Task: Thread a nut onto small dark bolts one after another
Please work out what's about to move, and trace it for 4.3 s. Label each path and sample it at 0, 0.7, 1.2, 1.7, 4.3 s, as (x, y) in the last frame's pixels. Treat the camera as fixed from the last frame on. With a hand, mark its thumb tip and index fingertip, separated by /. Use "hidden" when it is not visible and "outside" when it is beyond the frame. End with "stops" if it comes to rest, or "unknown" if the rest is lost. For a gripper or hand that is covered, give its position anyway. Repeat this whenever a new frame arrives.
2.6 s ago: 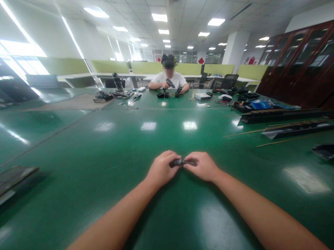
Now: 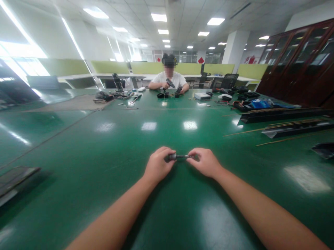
dark bolt with silver collar: (174, 157) (146, 148) (102, 182) outside (97, 175)
left hand: (174, 159)/(176, 155) (153, 154)/(150, 146) unknown
right hand: (189, 159)/(188, 158) (189, 159)/(189, 157) (187, 162)/(186, 160) (185, 163)/(186, 162) (184, 174)/(186, 173)

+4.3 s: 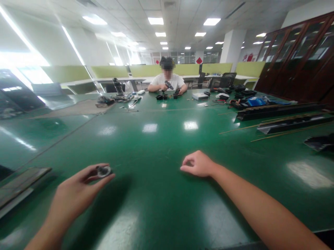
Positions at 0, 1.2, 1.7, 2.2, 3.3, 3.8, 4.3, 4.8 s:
dark bolt with silver collar: (103, 171) (174, 155) stops
left hand: (122, 168)/(117, 162) (176, 158)/(177, 153) stops
right hand: (181, 169)/(184, 168) (183, 162)/(180, 154) (182, 161)/(180, 155) (181, 160)/(180, 156) (182, 160)/(180, 158) stops

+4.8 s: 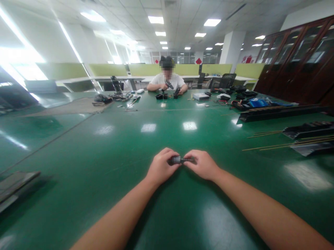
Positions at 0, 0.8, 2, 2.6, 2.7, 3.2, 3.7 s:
dark bolt with silver collar: (177, 160) (176, 159) (174, 157) (173, 155) (173, 155) (172, 155) (165, 149)
left hand: (179, 163)/(180, 158) (178, 162)/(178, 157) (175, 160)/(176, 154) (175, 160)/(175, 153) (175, 160)/(175, 153) (174, 159)/(175, 153) (171, 150)/(166, 146)

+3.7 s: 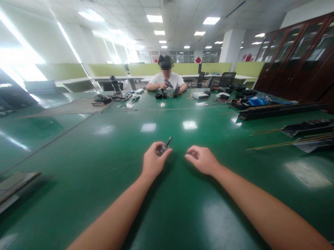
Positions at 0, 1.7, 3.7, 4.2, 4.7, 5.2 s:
dark bolt with silver collar: (164, 148) hidden hidden hidden (104, 161) (171, 156)
left hand: (170, 149)/(165, 145) (131, 188)/(130, 181) unknown
right hand: (187, 156)/(188, 156) (185, 157)/(189, 163) (182, 164)/(187, 168) (182, 166)/(186, 168) (183, 168)/(186, 168) (184, 167)/(186, 167)

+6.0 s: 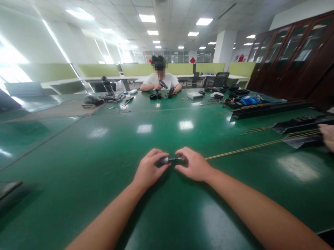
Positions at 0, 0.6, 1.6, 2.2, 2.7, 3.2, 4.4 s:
right hand: (178, 167)/(176, 156) (175, 168)/(175, 160) (175, 166)/(174, 163) (176, 165)/(175, 162) (177, 164)/(175, 162) stops

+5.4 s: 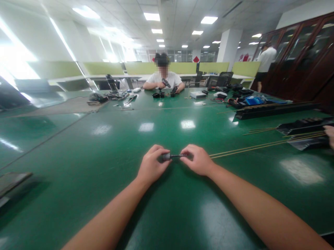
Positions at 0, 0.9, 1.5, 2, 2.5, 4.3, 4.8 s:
dark bolt with silver collar: (167, 157) (162, 151) hidden hidden hidden hidden hidden
left hand: (168, 159)/(170, 153) (167, 155)/(164, 149) unknown

